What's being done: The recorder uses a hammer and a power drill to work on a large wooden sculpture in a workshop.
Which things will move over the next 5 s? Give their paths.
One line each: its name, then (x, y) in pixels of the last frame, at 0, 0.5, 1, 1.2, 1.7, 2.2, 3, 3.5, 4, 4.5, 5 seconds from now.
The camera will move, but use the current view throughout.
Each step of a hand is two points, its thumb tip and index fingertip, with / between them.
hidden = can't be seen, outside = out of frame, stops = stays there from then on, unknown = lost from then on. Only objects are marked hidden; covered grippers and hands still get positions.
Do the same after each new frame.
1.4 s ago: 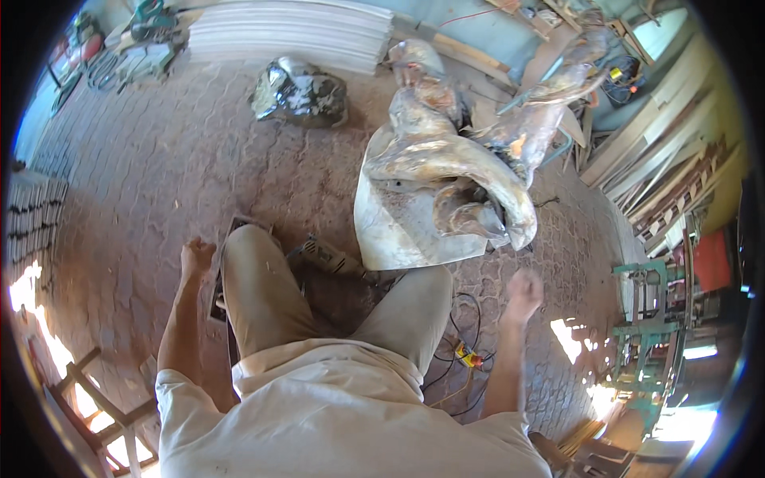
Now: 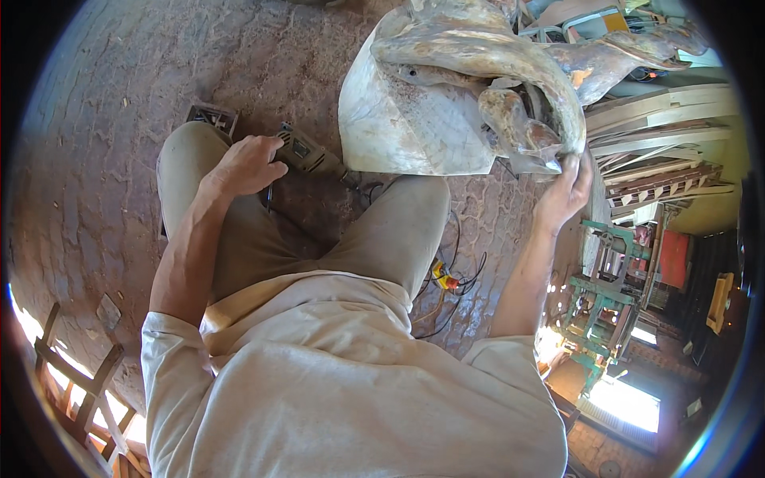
olive-grey corded power drill: (306, 152) (306, 152) (306, 152) (306, 152) (306, 152) (306, 152) (305, 160) (338, 174) (376, 226) (447, 168) (452, 159)
left hand: (280, 166)/(270, 157) (281, 167)/(272, 156) (269, 168)/(268, 150) (268, 170)/(265, 151) (277, 169)/(270, 155) (268, 149)/(265, 136) (281, 166)/(271, 168) (277, 218)/(270, 200) (276, 288)/(269, 238) (378, 196)/(395, 143) (389, 182)/(409, 132)
right hand: (565, 155)/(572, 146) (388, 290)/(385, 294) (356, 308)/(362, 317) (351, 301)/(357, 305) (376, 308)/(377, 310) (391, 288)/(392, 296) (384, 290)/(381, 290) (376, 231)/(369, 223) (409, 184)/(376, 173) (497, 166)/(475, 142) (501, 160)/(479, 135)

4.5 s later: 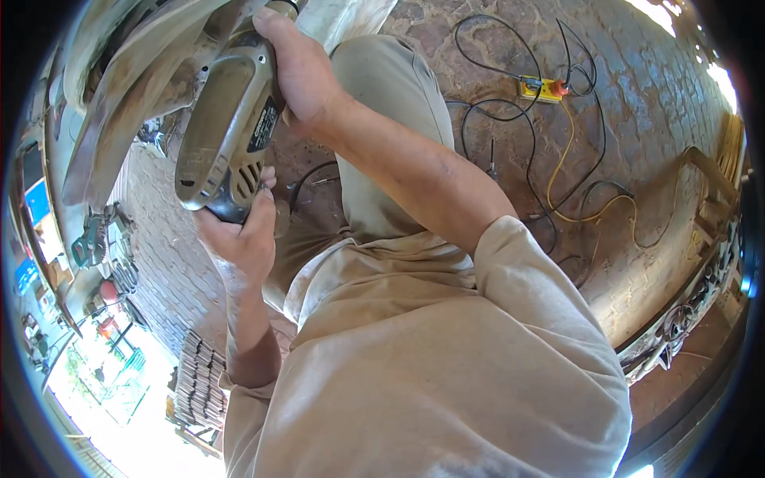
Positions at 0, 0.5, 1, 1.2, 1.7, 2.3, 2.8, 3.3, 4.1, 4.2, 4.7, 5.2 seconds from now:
olive-grey corded power drill: (234, 119) (230, 105) (224, 106) (223, 107) (225, 103) (217, 99) (217, 101) (223, 206) (252, 169) (260, 169) (269, 173) (283, 172)
left hand: (261, 192)/(216, 160) (251, 175)/(209, 140) (243, 174)/(208, 139) (243, 172)/(211, 142) (245, 171)/(220, 144) (233, 176)/(206, 135) (232, 177)/(191, 136) (243, 268)/(234, 227) (247, 219)/(262, 205) (255, 220)/(270, 207) (278, 216)/(288, 203) (293, 215)/(307, 208)
right hand: (267, 15)/(246, 36) (268, 2)/(246, 22) (263, 1)/(241, 22) (257, 6)/(236, 27) (259, 4)/(235, 22) (248, 5)/(230, 27) (262, 3)/(230, 19) (233, 136)/(235, 139) (314, 33)/(335, 17) (327, 4)/outside outside (335, 55)/(345, 46)

